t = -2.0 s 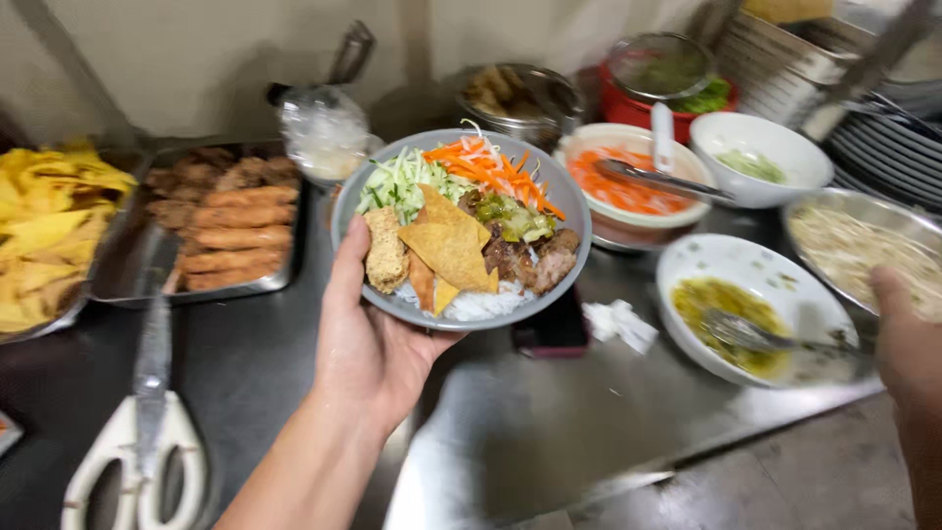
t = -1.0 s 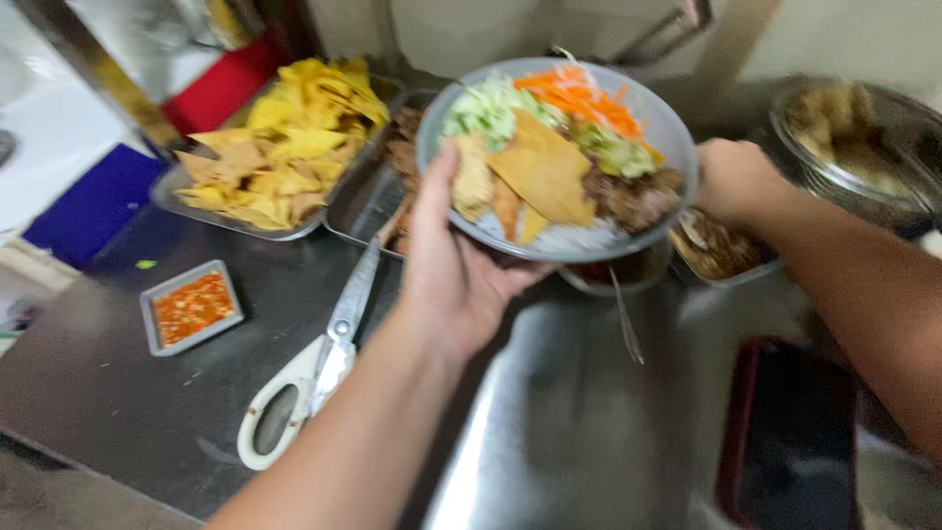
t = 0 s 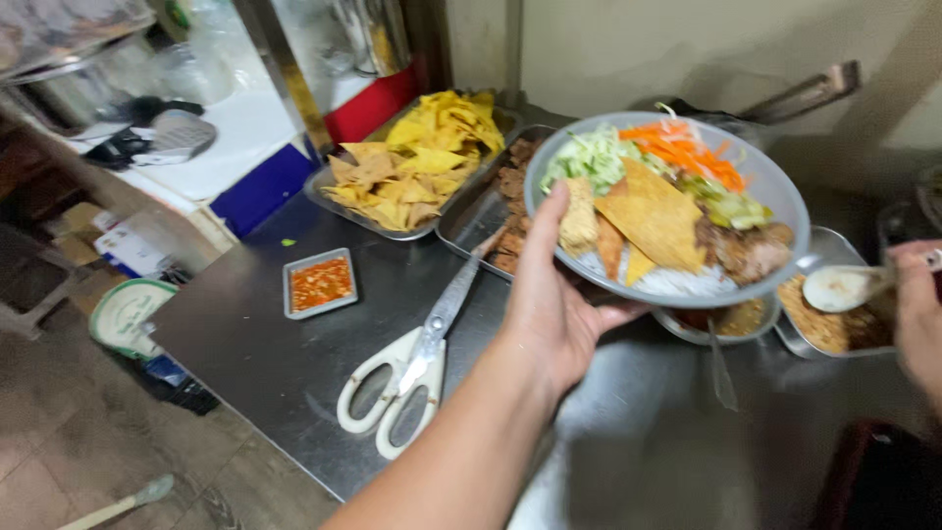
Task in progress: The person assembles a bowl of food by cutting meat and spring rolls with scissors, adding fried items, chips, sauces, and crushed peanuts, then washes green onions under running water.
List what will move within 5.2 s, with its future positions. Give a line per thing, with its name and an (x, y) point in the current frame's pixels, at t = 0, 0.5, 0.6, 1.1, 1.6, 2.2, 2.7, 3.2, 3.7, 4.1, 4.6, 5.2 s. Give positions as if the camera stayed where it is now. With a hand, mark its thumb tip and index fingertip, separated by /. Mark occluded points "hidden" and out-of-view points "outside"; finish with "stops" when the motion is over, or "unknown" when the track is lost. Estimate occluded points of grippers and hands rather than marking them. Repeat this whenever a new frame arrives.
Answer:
grey bowl of noodles and toppings: (667, 209) (681, 205) (693, 209) (733, 218) (710, 223) (723, 219) (705, 215) (692, 221) (688, 219) (695, 216) (621, 237) (499, 253)
white soup spoon: (851, 286) (911, 306) (923, 313) (828, 332) (924, 281) (908, 176) outside (832, 314) outside (910, 158) (840, 310) (830, 316)
left hand: (558, 185)/(614, 196) (584, 177)/(638, 184) (596, 180)/(645, 190) (636, 181)/(680, 197) (627, 191)/(666, 208) (633, 187)/(686, 205) (619, 191)/(665, 200) (608, 195)/(657, 207) (604, 196)/(656, 208) (607, 192)/(660, 201) (513, 216)/(585, 213) (346, 242)/(455, 226)
right hand: (873, 259)/(873, 268) outside outside (903, 344)/(869, 338) outside outside outside (902, 330)/(875, 322) outside outside (941, 313)/outside (695, 236)/(647, 250)

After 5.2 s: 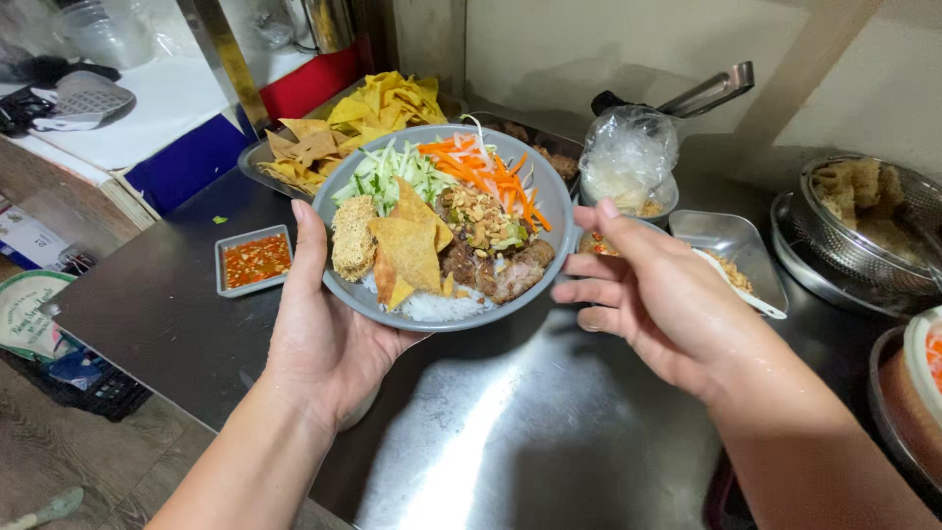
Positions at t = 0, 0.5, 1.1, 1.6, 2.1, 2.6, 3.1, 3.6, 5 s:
grey bowl of noodles and toppings: (442, 227) (389, 191) (369, 178) (414, 222) (425, 259) (470, 341) (471, 334) (463, 358) (463, 358)
white-handled kitchen scissors: (369, 324) (369, 324) (369, 324) (369, 324) (369, 324) (369, 324) (368, 331) (380, 341) (347, 333)
left hand: (288, 207)/(399, 202) (263, 183)/(367, 170) (251, 175)/(358, 159) (283, 214)/(391, 204) (304, 243)/(412, 240) (368, 300)/(429, 336) (341, 323)/(313, 312) (373, 364)/(348, 346) (339, 280)/(315, 245)
right hand: (614, 211)/(575, 227) (470, 190)/(486, 178) (390, 187)/(431, 151) (572, 234)/(547, 237) (554, 270)/(528, 275) (572, 355)/(545, 353) (582, 346)/(571, 337) (675, 466)/(671, 442) outside

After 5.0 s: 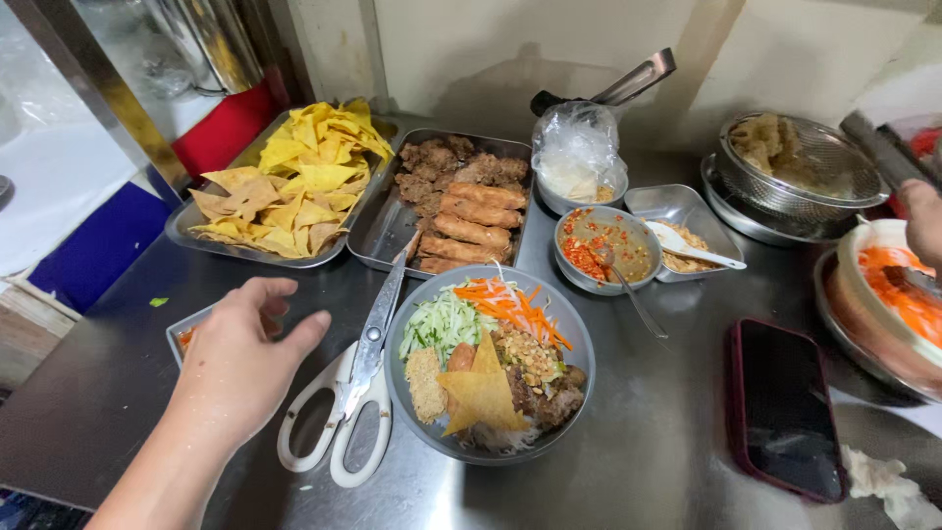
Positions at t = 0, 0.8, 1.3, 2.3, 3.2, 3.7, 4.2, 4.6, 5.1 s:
metal tongs: (888, 155) (202, 258) (126, 291) (169, 265) (284, 292) (331, 288) (253, 155) (578, 234) (872, 176)
fried triangular chip: hidden hidden (307, 200) (369, 177) (475, 411) stops
left hand: (328, 322)/(288, 292) (222, 292)/(253, 313) (132, 303)/(150, 346) (172, 275)/(193, 311) (299, 302)/(311, 346) (348, 300)/(355, 343) (297, 182)/(316, 211) (555, 227)/(593, 301) (421, 208)/(424, 219)
right hand: (891, 154)/(907, 186) (267, 382)/(302, 357) (320, 199)/(332, 197) (460, 224)/(470, 207) (556, 459)/(604, 445) (592, 421)/(631, 413) (552, 300)/(551, 293) (652, 292)/(615, 298) (853, 167)/(857, 185)

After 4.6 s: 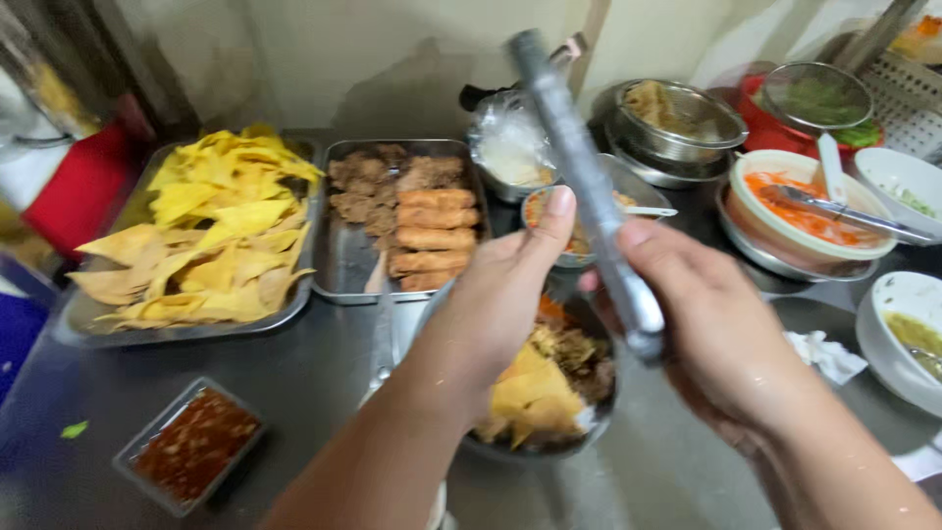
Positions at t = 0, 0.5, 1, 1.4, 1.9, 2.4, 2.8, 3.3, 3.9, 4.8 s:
grey bowl of noodles and toppings: (537, 375) (537, 375) (537, 375) (537, 375) (512, 339) (499, 328) (358, 351) (71, 446) outside (23, 485)
metal tongs: (586, 199) (720, 116) (726, 129) stops
small square dish of chili sauce: (190, 446) (190, 446) (190, 446) (190, 446) (190, 446) (190, 446) (190, 446) (190, 446) (190, 446) (207, 346)
left hand: (562, 198)/(597, 256) (401, 213)/(398, 225) (319, 409)/(320, 402) (326, 401)/(334, 383) (403, 339)/(446, 343) (356, 326)/(415, 308) (155, 375)/(288, 299) outside outside outside
right hand: (636, 237)/(596, 252) (699, 112)/(703, 126) (694, 68)/(699, 65) (612, 308)/(593, 305) (584, 305)/(547, 296) (580, 290)/(539, 273) (475, 267)/(429, 260) (338, 303)/(312, 296) (216, 441)/(239, 303) (218, 381)/(248, 265)

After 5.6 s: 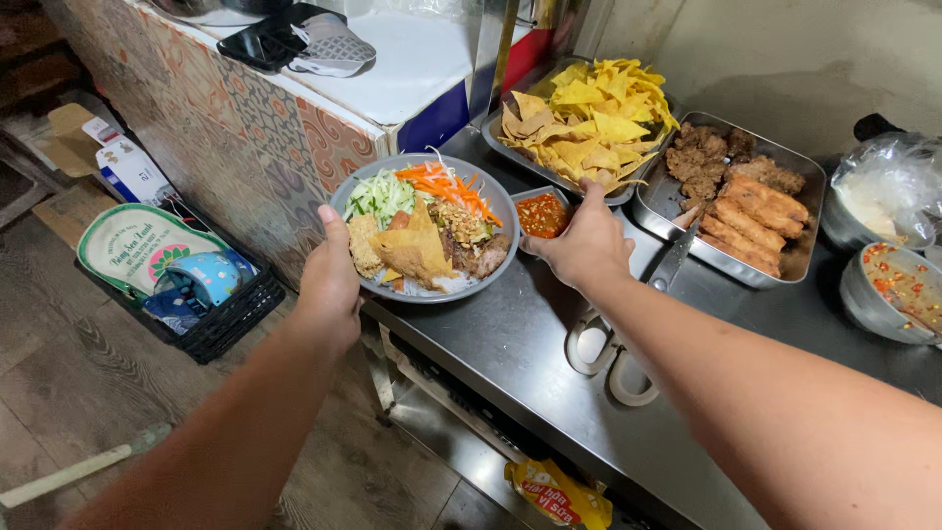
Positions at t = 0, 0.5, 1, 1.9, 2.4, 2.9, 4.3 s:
grey bowl of noodles and toppings: (422, 227) (433, 229) (448, 224) (451, 258) hidden hidden hidden
small square dish of chili sauce: (542, 216) (557, 228) (571, 237) (654, 294) hidden hidden hidden
left hand: (325, 212)/(371, 230) (334, 197)/(381, 223) (350, 182)/(391, 211) (664, 274)/(653, 163) unknown
right hand: (523, 250)/(587, 183) (535, 258)/(608, 198) (544, 265)/(623, 208) (747, 394)/(809, 290) unknown

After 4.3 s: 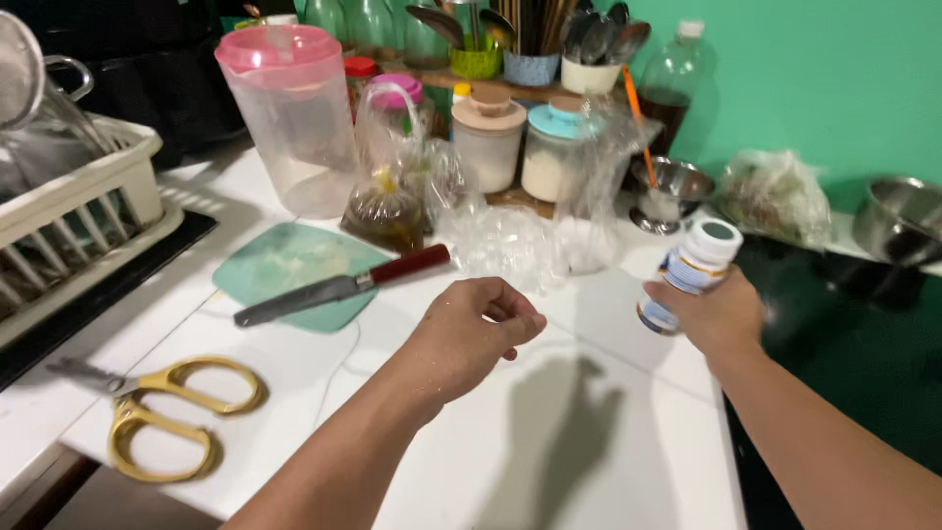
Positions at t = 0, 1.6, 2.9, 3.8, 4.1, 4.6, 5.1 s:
small white bottle with blue label: (687, 275) (723, 300) (723, 300) (723, 300) (723, 300) (723, 300) hidden
pair of black chopsticks: hidden hidden outside (647, 204) (841, 401) hidden hidden
right hand: (652, 290)/(695, 276) outside outside outside/(726, 6) outside unknown

